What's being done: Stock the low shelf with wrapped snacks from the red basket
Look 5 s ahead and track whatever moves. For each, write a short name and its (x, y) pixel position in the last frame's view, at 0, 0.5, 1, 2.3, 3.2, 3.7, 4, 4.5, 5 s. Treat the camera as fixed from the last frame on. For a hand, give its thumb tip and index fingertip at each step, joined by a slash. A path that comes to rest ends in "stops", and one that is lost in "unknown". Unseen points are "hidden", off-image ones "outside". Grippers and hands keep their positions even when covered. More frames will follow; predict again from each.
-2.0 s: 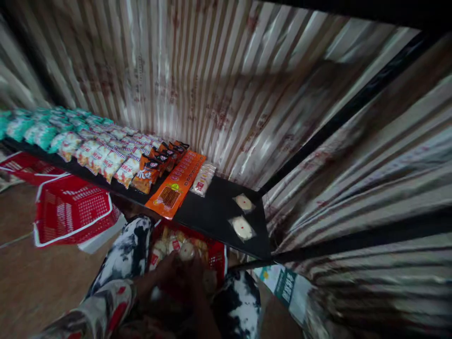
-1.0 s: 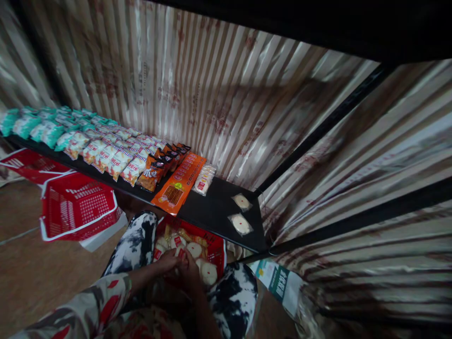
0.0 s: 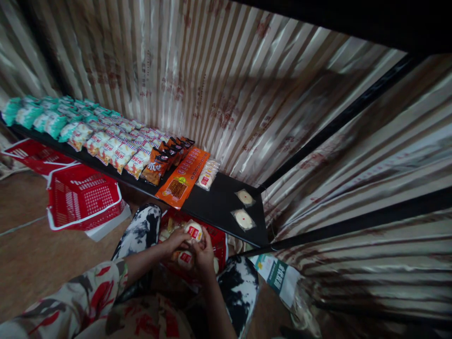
round white wrapped snack with red label: (194, 233) (194, 234) (196, 232) (204, 203) (204, 195) (204, 190) (204, 188) stops
left hand: (192, 240)/(195, 237) (193, 232)/(196, 232) (194, 232)/(197, 231) (199, 207)/(197, 197) (200, 212)/(204, 198) (202, 206)/(204, 192) (202, 204)/(204, 190) (203, 202)/(205, 188) (203, 200)/(205, 187)
right hand: (194, 240)/(202, 227) (197, 241)/(199, 224) (201, 235)/(201, 218) (209, 206)/(210, 205) (209, 197)/(209, 196) (209, 192)/(209, 191) (209, 191)/(209, 189) stops

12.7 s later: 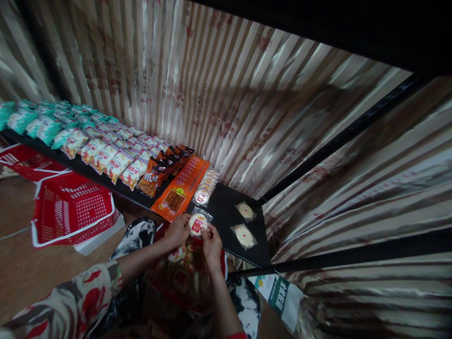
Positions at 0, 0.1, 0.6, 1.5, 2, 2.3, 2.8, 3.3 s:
round white wrapped snack with red label: (198, 224) (198, 223) (198, 215) (199, 206) (199, 203) stops
left hand: (188, 226)/(192, 220) (189, 225)/(193, 218) (193, 225)/(196, 215) (195, 221)/(198, 209) (196, 219)/(198, 207) (197, 219)/(199, 206) (197, 221)/(200, 207) (196, 223)/(199, 211)
right hand: (203, 228)/(205, 224) (204, 226)/(205, 222) (203, 217)/(205, 216) (204, 207)/(205, 206) (205, 203)/(206, 202) (206, 202)/(207, 201) (206, 204)/(207, 203) (210, 212)/(210, 208)

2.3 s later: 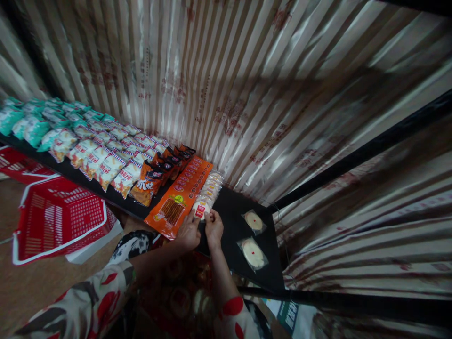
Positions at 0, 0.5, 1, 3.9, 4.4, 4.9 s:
left hand: (197, 233)/(200, 217) (197, 235)/(200, 217) (196, 238)/(199, 223) (170, 281)/(175, 270) (168, 282)/(168, 284) (171, 277)/(172, 277)
right hand: (207, 213)/(208, 211) (207, 214)/(209, 212) (212, 226)/(212, 219) (187, 279)/(183, 269) unknown

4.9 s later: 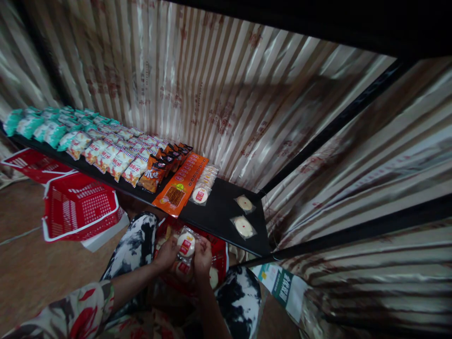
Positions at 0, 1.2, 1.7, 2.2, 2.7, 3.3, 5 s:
round white wrapped snack with red label: (186, 245) (195, 222) (198, 212) (198, 205) (199, 203) stops
left hand: (178, 246)/(178, 246) (187, 225)/(187, 220) (190, 229)/(195, 214) (191, 229)/(197, 212) (193, 225)/(198, 209) (195, 222)/(196, 207) (183, 274)/(184, 269)

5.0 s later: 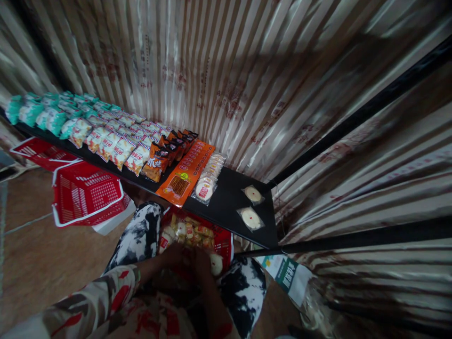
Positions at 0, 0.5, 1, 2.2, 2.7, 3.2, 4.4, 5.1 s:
round white wrapped snack with red label: hidden hidden (183, 245) (188, 244) (189, 245) (193, 239) (202, 202) (202, 199)
left hand: (188, 262)/(189, 256) (180, 249)/(184, 248) (180, 249)/(182, 238) (184, 248)/(181, 240) (182, 250)/(179, 243) (181, 240)/(183, 239) (193, 208)/(196, 199) (194, 205)/(196, 195)

